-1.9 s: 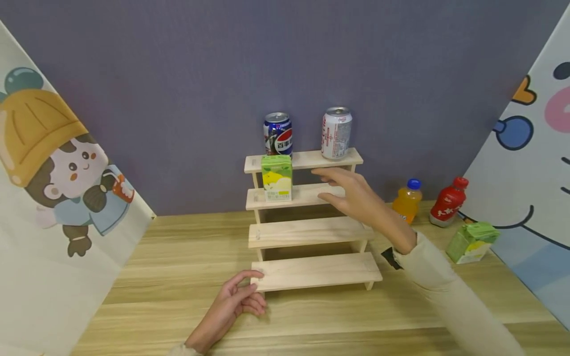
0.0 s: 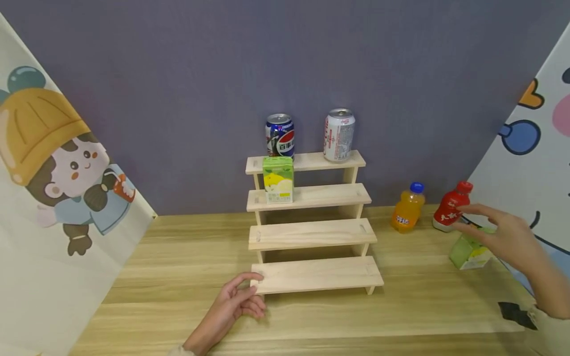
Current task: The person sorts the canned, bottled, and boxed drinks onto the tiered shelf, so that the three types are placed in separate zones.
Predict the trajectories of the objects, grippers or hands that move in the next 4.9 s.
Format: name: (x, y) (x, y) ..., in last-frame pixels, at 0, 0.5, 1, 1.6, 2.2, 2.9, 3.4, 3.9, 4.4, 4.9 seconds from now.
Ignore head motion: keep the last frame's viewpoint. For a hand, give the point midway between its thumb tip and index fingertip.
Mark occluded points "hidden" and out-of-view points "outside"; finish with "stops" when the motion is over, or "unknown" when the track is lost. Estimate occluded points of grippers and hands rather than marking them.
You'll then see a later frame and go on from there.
green and yellow juice box: (472, 249) (473, 248) (472, 246) (471, 248) (441, 232) (407, 208) (389, 189) (360, 173) (351, 174) (351, 174)
right hand: (461, 218) (483, 237) (478, 238) (480, 238) (451, 223) (418, 198) (398, 179) (371, 161) (359, 162) (358, 161)

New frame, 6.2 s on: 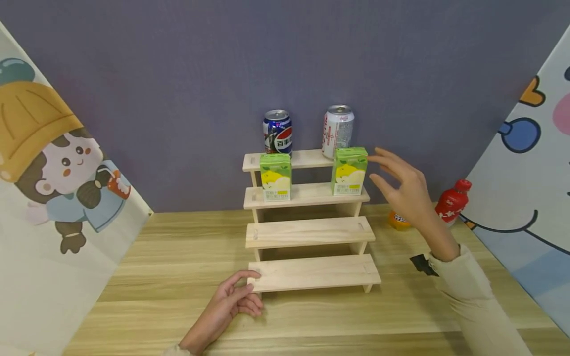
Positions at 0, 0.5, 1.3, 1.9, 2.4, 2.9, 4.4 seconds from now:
orange Fanta bottle with blue cap: (403, 214) (403, 214) (403, 214) (403, 205) (403, 205) (403, 207) (393, 196)
right hand: (373, 168) (385, 177) (398, 185) (411, 188) (412, 192) (412, 193) (401, 181)

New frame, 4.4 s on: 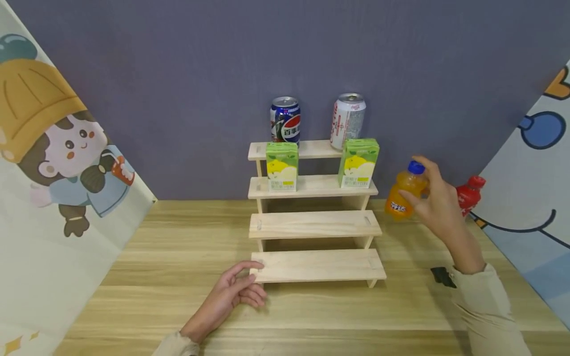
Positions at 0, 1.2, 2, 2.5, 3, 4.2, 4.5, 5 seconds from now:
orange Fanta bottle with blue cap: (406, 191) (410, 191) (370, 191) (333, 194) (303, 199) (285, 201) stops
right hand: (412, 175) (415, 176) (375, 177) (334, 181) (301, 184) (284, 189) (290, 188) (312, 198)

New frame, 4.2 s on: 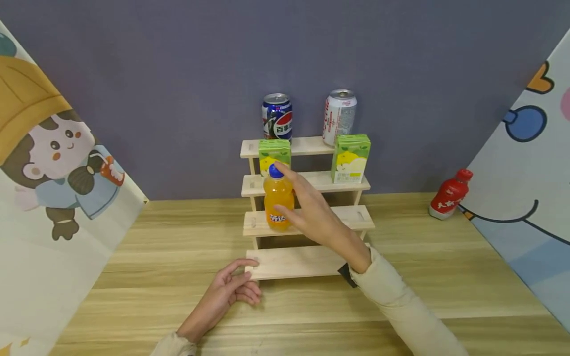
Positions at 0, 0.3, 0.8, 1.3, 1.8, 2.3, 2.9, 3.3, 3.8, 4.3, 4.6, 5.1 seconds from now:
red drink bottle: (450, 194) (450, 194) (450, 194) (450, 194) (450, 194) (450, 194) (450, 194) (450, 199) (448, 201) (446, 201) (441, 201) (439, 215)
right hand: (278, 187) (283, 186) (306, 194) (345, 186) (392, 167) (425, 164) (455, 175) (457, 182) (460, 182) (454, 182) (445, 182) (428, 183)

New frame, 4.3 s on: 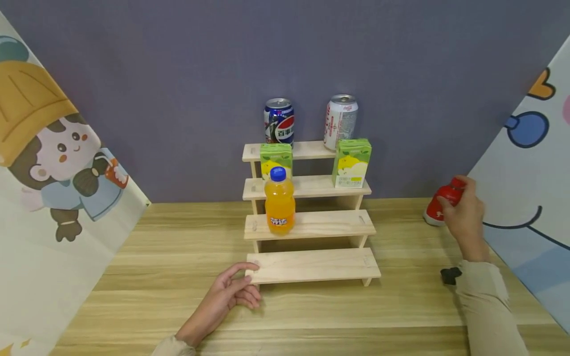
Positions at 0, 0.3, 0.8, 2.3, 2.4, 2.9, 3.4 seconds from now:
red drink bottle: (444, 202) (437, 201) (427, 206) (366, 200) (361, 201) (357, 198) hidden
right hand: (456, 187) (447, 186) (430, 187) (369, 181) (365, 182) (360, 182) unknown

